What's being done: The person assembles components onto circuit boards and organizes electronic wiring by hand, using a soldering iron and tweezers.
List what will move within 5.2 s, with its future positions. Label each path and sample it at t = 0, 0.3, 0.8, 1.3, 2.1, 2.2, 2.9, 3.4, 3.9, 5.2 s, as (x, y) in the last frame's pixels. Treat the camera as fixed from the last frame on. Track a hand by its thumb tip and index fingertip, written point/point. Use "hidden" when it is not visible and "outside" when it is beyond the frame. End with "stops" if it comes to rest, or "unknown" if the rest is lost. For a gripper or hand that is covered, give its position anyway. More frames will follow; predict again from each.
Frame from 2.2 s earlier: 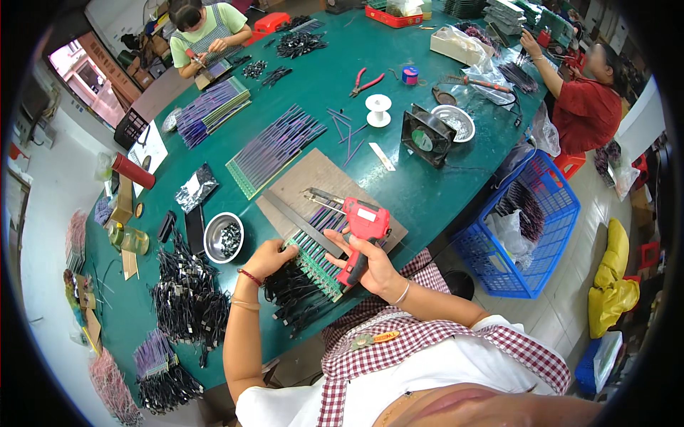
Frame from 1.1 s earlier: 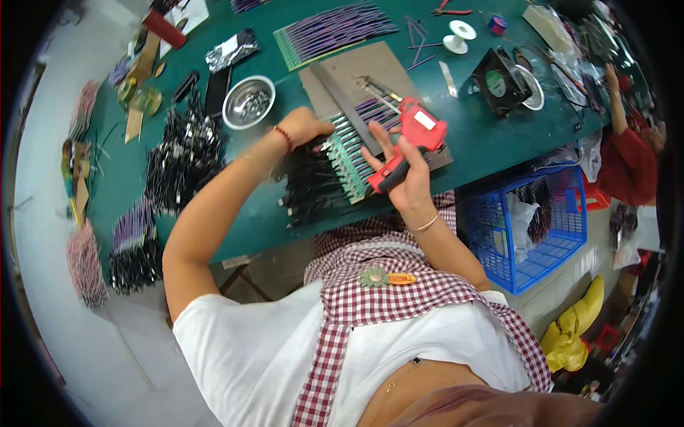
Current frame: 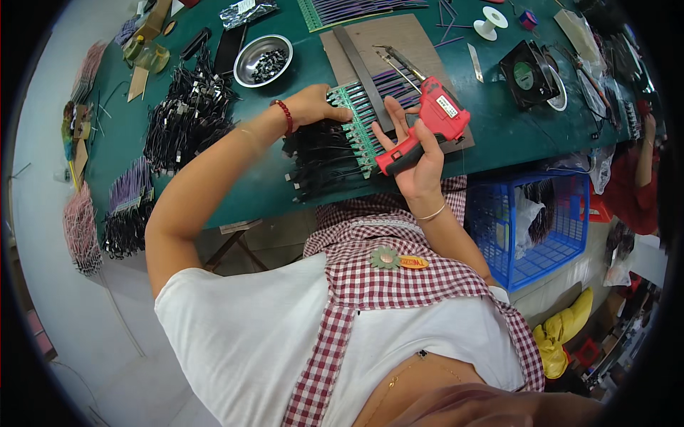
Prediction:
red soldering gun: (440, 111) (443, 113) (432, 122) (443, 119) (465, 109) (468, 109) (477, 120) (449, 122) (449, 108) (432, 117)
green circuit board strip with purple wires and black cables: (355, 131) (355, 132) (359, 132) (354, 131) (164, 207) (116, 228) (138, 189) (122, 201) stops
flat gray metal bar: (364, 78) (363, 76) (364, 79) (364, 79) (369, 71) (373, 68) (385, 63) (375, 80) (365, 66) (372, 76)
left hand: (353, 117)/(335, 104) (356, 115)/(333, 97) (358, 113)/(332, 94) (347, 105)/(349, 100) (124, 200)/(123, 187) (91, 223)/(91, 214) (107, 205)/(101, 215) (289, 140)/(290, 144) (356, 107)/(345, 119) (338, 101)/(331, 113)
right hand: (418, 121)/(414, 108) (418, 126)/(415, 111) (408, 135)/(408, 116) (422, 128)/(416, 114) (453, 115)/(441, 103) (457, 115)/(444, 104) (456, 121)/(446, 107) (426, 134)/(425, 124) (427, 121)/(425, 106) (409, 131)/(408, 120)

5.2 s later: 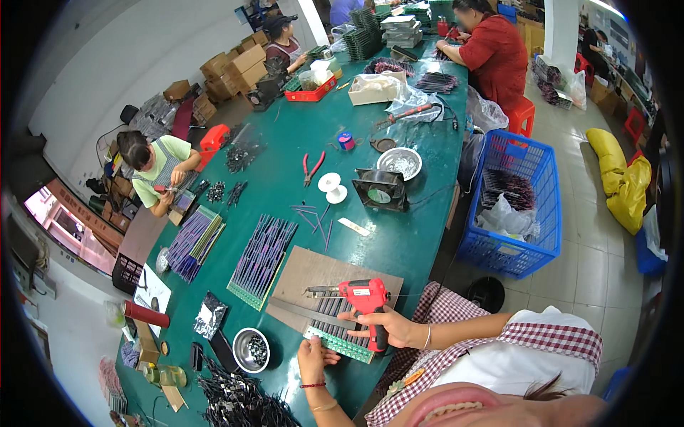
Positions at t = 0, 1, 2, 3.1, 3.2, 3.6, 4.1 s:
flat gray metal bar: (311, 314) (311, 314) (312, 316) (303, 319) (301, 320) (298, 319) (304, 317)
left hand: (315, 335)/(320, 344) (317, 333)/(322, 335) (339, 342)/(335, 341) (365, 346)/(353, 346) (366, 345)/(356, 347) (374, 347)/(363, 350) (373, 351)/(361, 353)

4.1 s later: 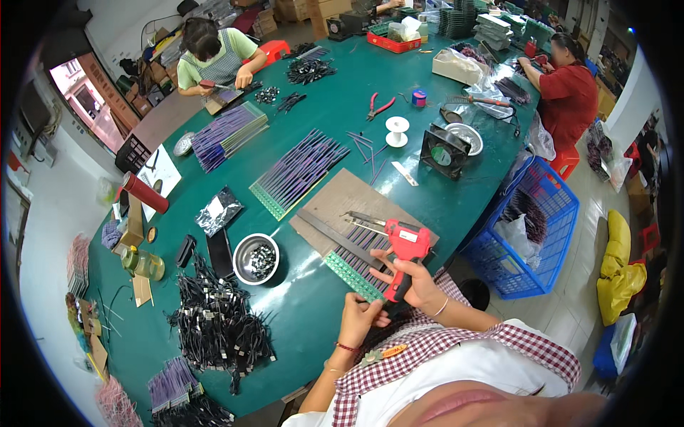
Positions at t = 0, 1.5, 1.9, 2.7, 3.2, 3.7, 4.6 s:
red soldering gun: (406, 241) (441, 213) (428, 215) (377, 254) (392, 236) (409, 249) (412, 259)
left hand: (379, 301)/(365, 300) (269, 267)/(264, 267) (298, 271)/(301, 270) (369, 287)/(366, 287) (336, 281)/(340, 282) (324, 267)/(325, 273) (328, 266)/(327, 271)
right hand: (396, 262)/(391, 252) (435, 236)/(424, 225) (416, 244)/(407, 229) (377, 282)/(378, 262) (384, 266)/(384, 263) (405, 273)/(400, 265) (407, 284)/(407, 277)

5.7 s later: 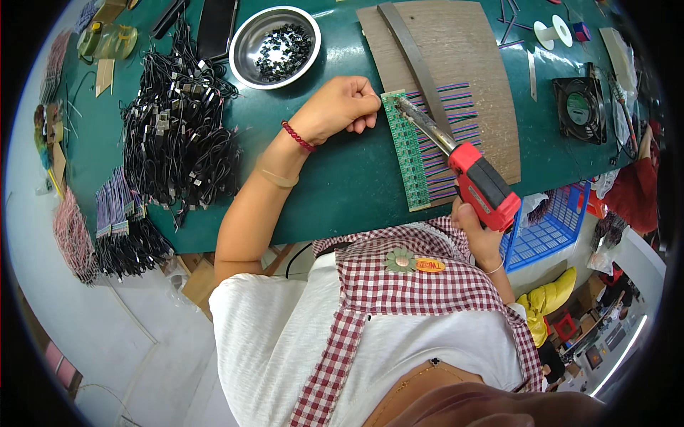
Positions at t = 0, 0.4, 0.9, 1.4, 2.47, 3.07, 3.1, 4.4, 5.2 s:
red soldering gun: (481, 187) (479, 185) (483, 184) (506, 181) (530, 177) (540, 187) (541, 188) (474, 167) (450, 178)
right hand: (452, 208)/(457, 193) (450, 207)/(454, 192) (459, 202)/(460, 183) (476, 200)/(477, 180) (511, 197)/(503, 179) (525, 205)/(515, 182) (525, 206)/(516, 184) (446, 200)/(454, 184) (435, 215)/(449, 178)

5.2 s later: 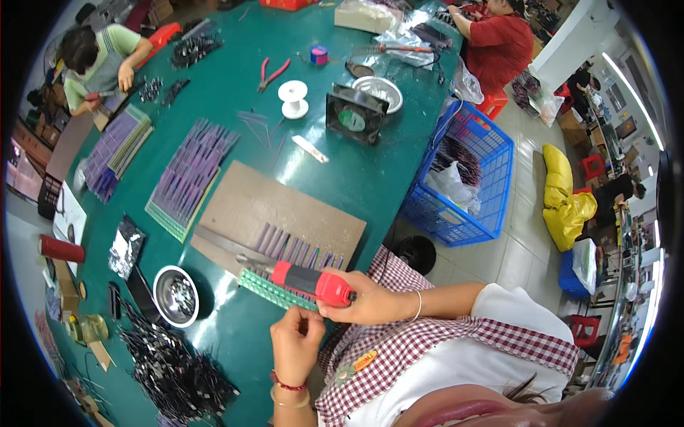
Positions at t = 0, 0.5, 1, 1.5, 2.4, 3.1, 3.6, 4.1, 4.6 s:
red soldering gun: (310, 283) (370, 228) (348, 248) (346, 252) (351, 255) (351, 255) (350, 249) (357, 242) (353, 234)
left hand: (316, 316)/(313, 321) (258, 293)/(264, 299) (252, 280)/(256, 287) (253, 279)/(255, 287) unknown
right hand: (322, 311)/(311, 282) (364, 255)/(356, 242) (346, 274)/(339, 264) (342, 279)/(342, 270) (348, 280)/(348, 274) (350, 282)/(343, 270) (346, 279)/(337, 262) (351, 271)/(342, 257) (351, 259)/(342, 251)

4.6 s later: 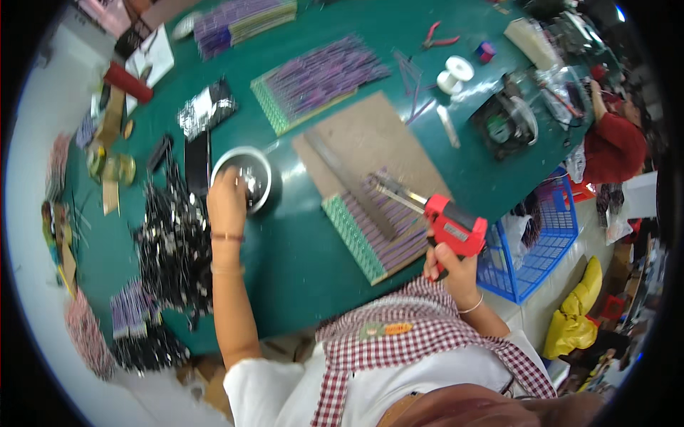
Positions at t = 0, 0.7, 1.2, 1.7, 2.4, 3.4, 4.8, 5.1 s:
red soldering gun: (453, 225) (442, 215) (401, 225) (396, 233) (448, 241) (435, 247) (547, 210) (575, 173)
left hand: (243, 180)/(240, 179) (287, 201)/(288, 197) (381, 263)/(374, 258) (372, 268)/(370, 270) (333, 218)/(331, 224) (334, 219)/(329, 227) (327, 220)/(320, 230) (323, 220)/(318, 225)
right hand: (439, 245)/(433, 233) (418, 244)/(417, 230) (387, 260)/(389, 246) (384, 265)/(393, 241) (436, 262)/(429, 244) (421, 268)/(420, 266) (536, 227)/(523, 205) (566, 174)/(561, 176)

